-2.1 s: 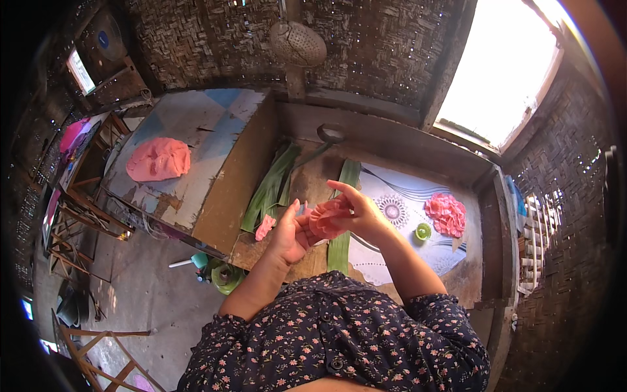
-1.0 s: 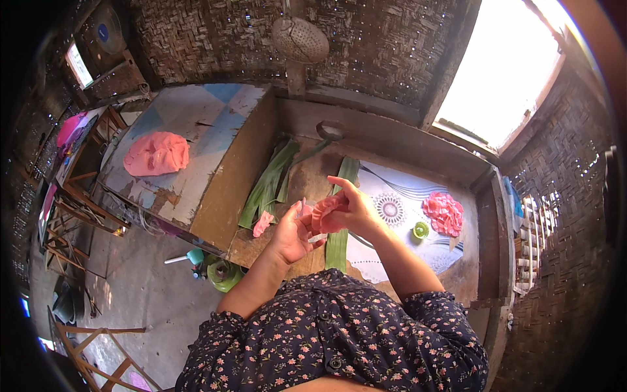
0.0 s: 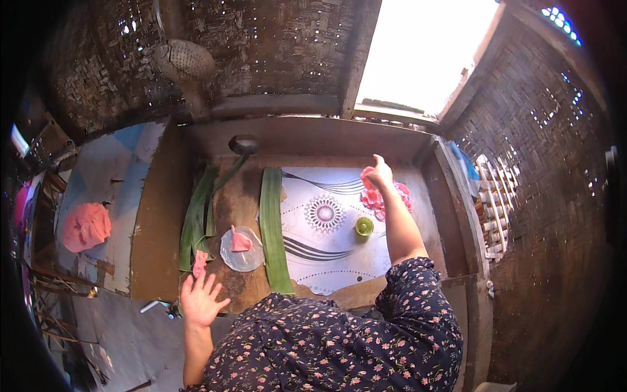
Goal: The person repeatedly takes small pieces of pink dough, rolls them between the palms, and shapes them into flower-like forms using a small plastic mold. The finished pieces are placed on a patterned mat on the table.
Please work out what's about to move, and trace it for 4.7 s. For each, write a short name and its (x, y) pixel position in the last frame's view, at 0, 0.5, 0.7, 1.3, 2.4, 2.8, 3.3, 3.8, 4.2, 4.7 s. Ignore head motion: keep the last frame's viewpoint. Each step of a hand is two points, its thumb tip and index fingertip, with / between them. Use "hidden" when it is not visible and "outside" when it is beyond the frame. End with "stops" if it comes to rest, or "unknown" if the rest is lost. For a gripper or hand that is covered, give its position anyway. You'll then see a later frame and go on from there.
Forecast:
pink dough flower: (368, 177) (365, 190) (370, 192) (370, 192) hidden hidden hidden hidden hidden hidden
pink dough piece: (240, 241) (240, 241) (240, 241) (240, 241) (240, 241) (240, 241) (240, 241) (240, 241) (245, 242) (253, 235)
left hand: (187, 276)/(205, 268) (168, 301)/(184, 297) (170, 296)/(186, 292) (173, 293)/(189, 286) (209, 298)/(185, 231) (166, 252)/(169, 206) (166, 233)/(187, 194) (113, 252)/(127, 220) (217, 264)/(202, 255) (205, 255)/(198, 249)
right hand: (367, 173)/(375, 156) (372, 180)/(378, 164) (384, 173)/(388, 165) (358, 240)/(367, 225) (221, 294)/(207, 232) (186, 299)/(159, 228) (142, 265)/(131, 173) (247, 225)/(246, 221) (254, 241)/(252, 229) (260, 233)/(257, 224)

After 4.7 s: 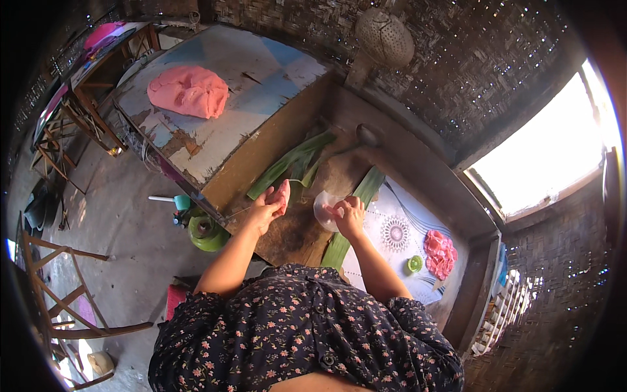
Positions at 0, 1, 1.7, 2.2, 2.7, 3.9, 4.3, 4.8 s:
pink dough piece: (332, 211) (361, 211) (327, 215) (354, 220) (323, 217) (318, 228) (304, 215) (280, 179)
small oblong pink dough lump: (281, 197) (277, 200) hidden hidden (283, 224) stops
left hand: (281, 199)/(272, 188) (283, 200)/(286, 191) (323, 229)/(323, 225) (292, 217)/(287, 193) (312, 205)/(326, 204) (305, 199)/(323, 217) (293, 183)/(316, 203) (254, 139)/(270, 189)
right hand: (336, 212)/(340, 204) (371, 203)/(361, 194) (323, 210)/(332, 215) (365, 211)/(356, 210) (331, 234)/(328, 214) (321, 233)/(323, 224) (326, 232)/(328, 228) (265, 267)/(254, 254)

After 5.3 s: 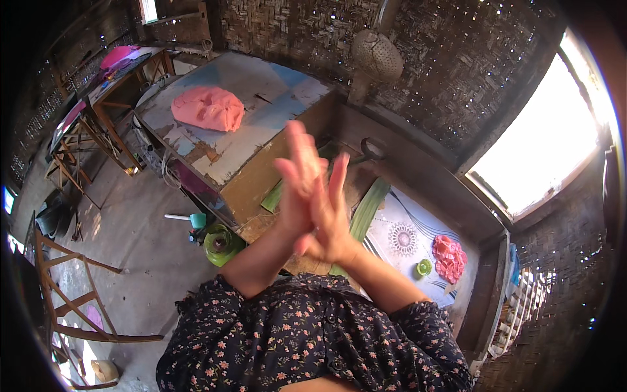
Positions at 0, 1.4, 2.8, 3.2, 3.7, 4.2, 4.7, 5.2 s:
pink dough piece: hidden hidden hidden hidden hidden (353, 235) (369, 259) (382, 244)
round clear plastic sheet: (328, 210) (328, 210) (328, 210) (328, 210) (328, 210) (328, 210) (331, 215) (360, 211)
left hand: (293, 169)/(312, 134) (323, 158)/(341, 132) (358, 180)/(385, 155) (365, 199)/(387, 188) (350, 192)/(364, 196) (349, 199)/(380, 209) (321, 212)/(308, 203) (353, 220)/(349, 213)
right hand: (300, 244)/(322, 157) (344, 237)/(360, 155) (345, 237)/(383, 160) (344, 306)/(376, 226) (345, 230)/(372, 173) (389, 193)/(378, 170) (375, 252)/(375, 253) (377, 243)/(383, 242)

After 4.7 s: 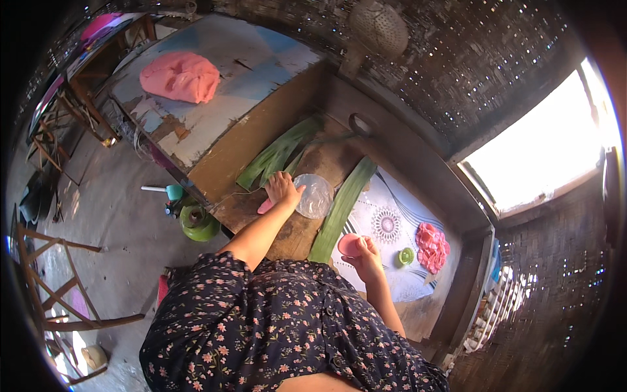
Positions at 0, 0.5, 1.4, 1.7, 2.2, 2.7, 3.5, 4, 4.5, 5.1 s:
pink dough piece: (351, 245) (364, 229) (329, 235) (326, 237) (331, 228) (350, 189) (342, 203) hidden hidden (334, 197)
round clear plastic sheet: (312, 196) (343, 199) (322, 227) (320, 227) (326, 218) (346, 177) (335, 210) (358, 181) (321, 232) (320, 233)
left hand: (302, 189)/(288, 179) (335, 204)/(332, 195) (300, 264)/(310, 265) (297, 268)/(308, 267) (297, 270)/(307, 270) (292, 272)/(305, 271) (291, 276)/(303, 275) (300, 266)/(309, 265) (319, 231)/(324, 187) (332, 191)/(331, 172)
right hand: (357, 239)/(357, 238) (360, 229)/(366, 226) (329, 231)/(331, 228) (325, 235)/(334, 227) (327, 233)/(343, 218) (346, 185)/(362, 178) (338, 199)/(352, 188) (359, 170)/(371, 171) (382, 216)/(380, 222) (365, 218)/(365, 224)

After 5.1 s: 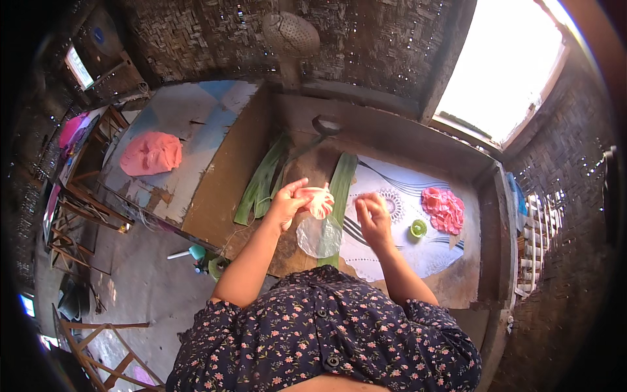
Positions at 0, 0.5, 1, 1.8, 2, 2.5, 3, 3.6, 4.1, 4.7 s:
pink dough piece: (316, 201) (328, 195) (334, 193) (359, 190) (334, 217) (328, 228) (328, 217) (326, 203) (330, 222) (329, 225)
left hand: (311, 196)/(307, 180) (312, 200)/(311, 187) (318, 204)/(318, 190) (315, 221)/(316, 213) (309, 202)/(326, 213) (317, 189)/(336, 217) (308, 185)/(335, 201) (297, 182)/(322, 190) (306, 186)/(329, 209) (308, 189)/(331, 213)
right hand: (349, 208)/(352, 214) (309, 247)/(313, 197) (308, 234)/(331, 187) (360, 206)/(355, 181) (369, 217)/(338, 188) (322, 223)/(332, 194) (371, 189)/(346, 181) (344, 201)/(341, 200) (343, 216)/(340, 211) (338, 223)/(340, 215)

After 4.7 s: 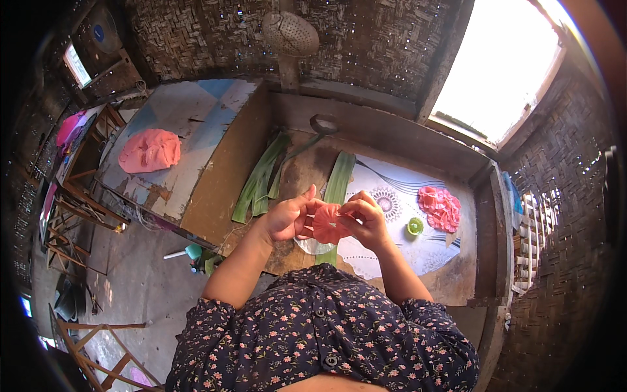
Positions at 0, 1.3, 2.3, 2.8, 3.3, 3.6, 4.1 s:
pink dough piece: (329, 222) (372, 197) stops
pink dough scrap: hidden (310, 229) (300, 225) (300, 207) hidden hidden hidden
left hand: (309, 186)/(332, 210) (277, 208)/(285, 207) (295, 220)/(290, 216) (287, 188)/(316, 184) (277, 187)/(300, 157) (266, 184)/(293, 157) (250, 190)/(289, 160)
right hand: (339, 220)/(341, 211) (390, 188)/(390, 188) (307, 233)/(305, 227) (316, 221)/(312, 205) (268, 233)/(287, 151) (256, 220)/(286, 133) (265, 239)/(276, 156)

